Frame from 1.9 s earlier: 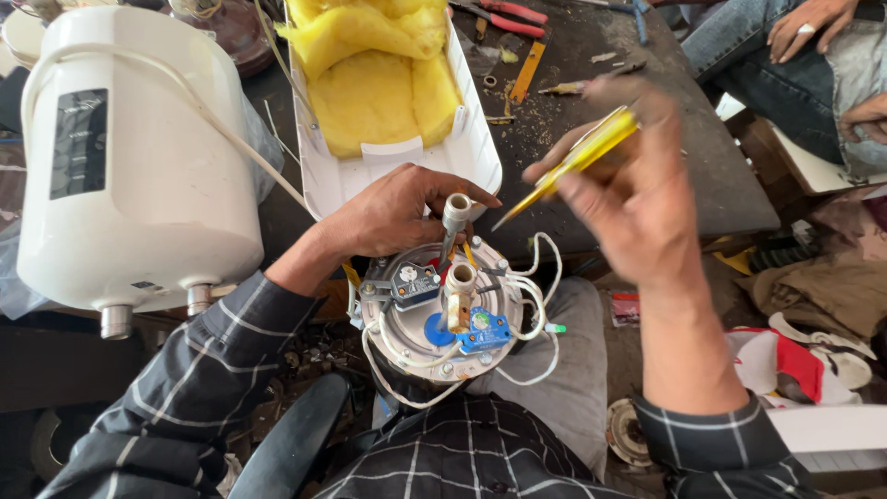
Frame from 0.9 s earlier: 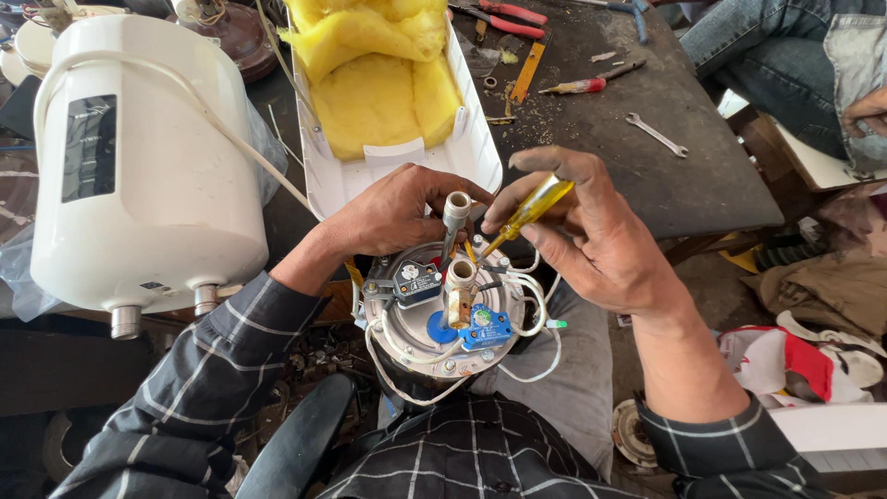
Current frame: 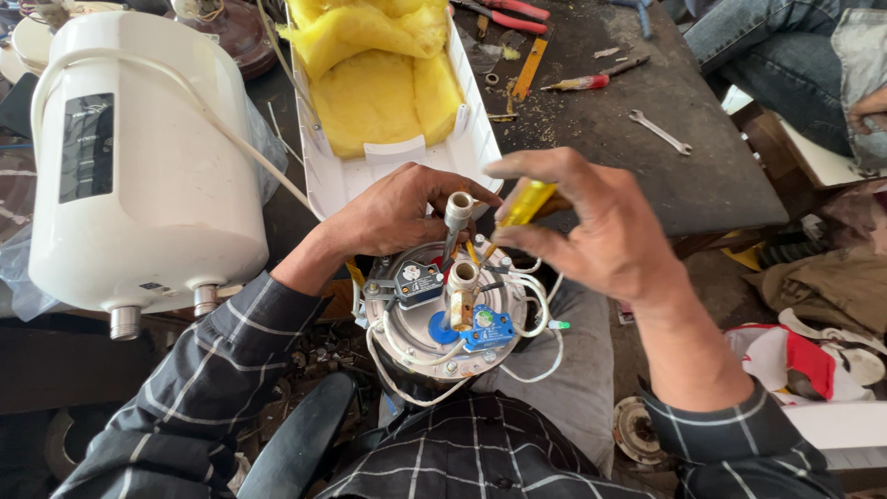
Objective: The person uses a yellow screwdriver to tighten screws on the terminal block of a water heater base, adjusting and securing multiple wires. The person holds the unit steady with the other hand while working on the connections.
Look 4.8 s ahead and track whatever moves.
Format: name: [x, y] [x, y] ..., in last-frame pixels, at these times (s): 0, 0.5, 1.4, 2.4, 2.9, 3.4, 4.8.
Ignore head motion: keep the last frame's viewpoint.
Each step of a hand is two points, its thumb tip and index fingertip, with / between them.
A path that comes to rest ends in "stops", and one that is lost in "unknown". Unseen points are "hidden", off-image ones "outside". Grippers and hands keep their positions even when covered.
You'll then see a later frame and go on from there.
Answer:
right hand: [495, 244]/[495, 168] [479, 228]/[506, 140] [478, 233]/[514, 139] [497, 238]/[515, 163] [484, 242]/[504, 152] [480, 235]/[497, 149] [493, 250]/[492, 174]

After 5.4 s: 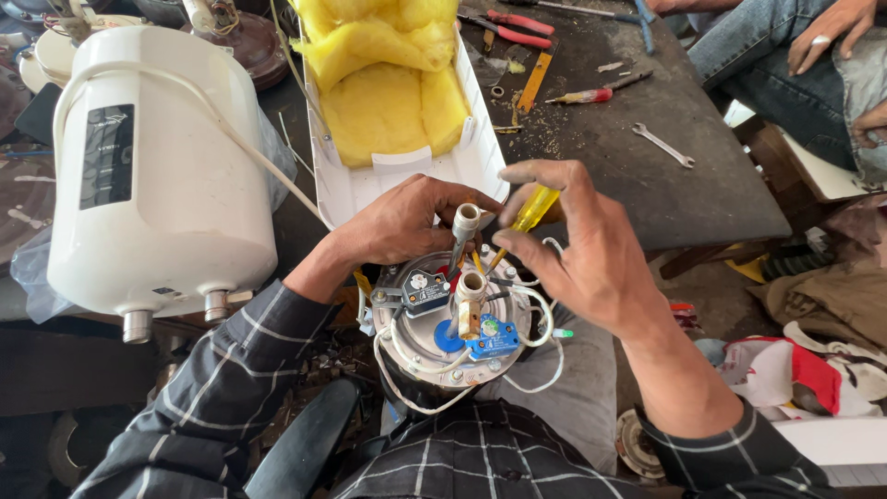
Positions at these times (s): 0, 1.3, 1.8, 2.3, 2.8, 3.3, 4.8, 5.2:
yellow screwdriver: [527, 222] [520, 218] [510, 230] [523, 224] [523, 217] [511, 231] [521, 242] [517, 232]
right hand: [496, 239]/[514, 166] [506, 239]/[512, 165] [500, 256]/[499, 191] [510, 243]/[535, 168] [510, 238]/[530, 165] [500, 255]/[506, 180] [511, 260]/[516, 199] [498, 255]/[513, 189]

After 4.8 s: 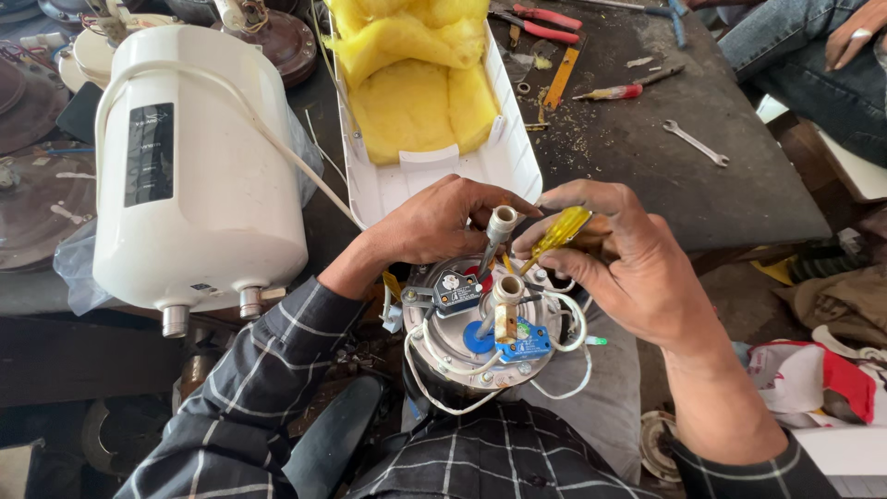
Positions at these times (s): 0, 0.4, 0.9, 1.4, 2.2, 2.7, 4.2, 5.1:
yellow screwdriver: [553, 240] [549, 230] [649, 245] [645, 243] [587, 318] [611, 292] [627, 178] [627, 178]
metal water heater tank with pipes and thermostats: [478, 324] [480, 321] [503, 284] [515, 266] [509, 318] [477, 321] [493, 356] [475, 324]
left hand: [492, 248]/[534, 210] [494, 248]/[535, 213] [472, 226]/[514, 176] [471, 312]/[465, 213] [445, 405]/[379, 252] [420, 278]/[365, 180] [373, 257]/[359, 208] [395, 353]/[386, 315]
right hand: [542, 259]/[551, 197] [529, 254]/[547, 186] [629, 246]/[701, 190] [627, 242]/[692, 195] [576, 333]/[579, 296] [591, 301]/[593, 265] [486, 256]/[466, 211] [470, 248]/[461, 199]

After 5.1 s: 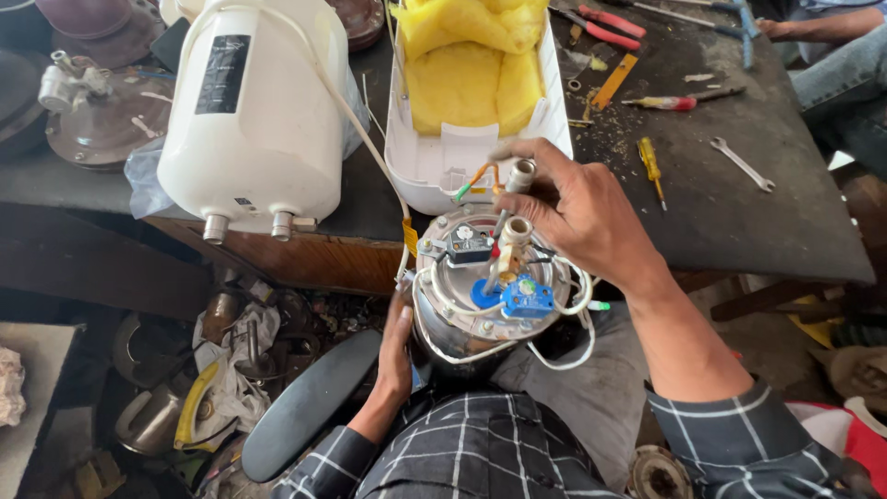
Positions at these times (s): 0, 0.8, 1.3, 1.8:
metal water heater tank with pipes and thermostats: [488, 280] [526, 283] stops
white wires with indicator lights: [577, 297] [584, 346] [638, 238] [643, 179]
left hand: [407, 307]/[405, 275] [490, 348]/[483, 275] [545, 240]/[577, 200] [528, 127]/[550, 145]
right hand: [498, 204]/[499, 158] [578, 370]/[601, 316] [686, 216]/[686, 212] [628, 255]/[613, 207]

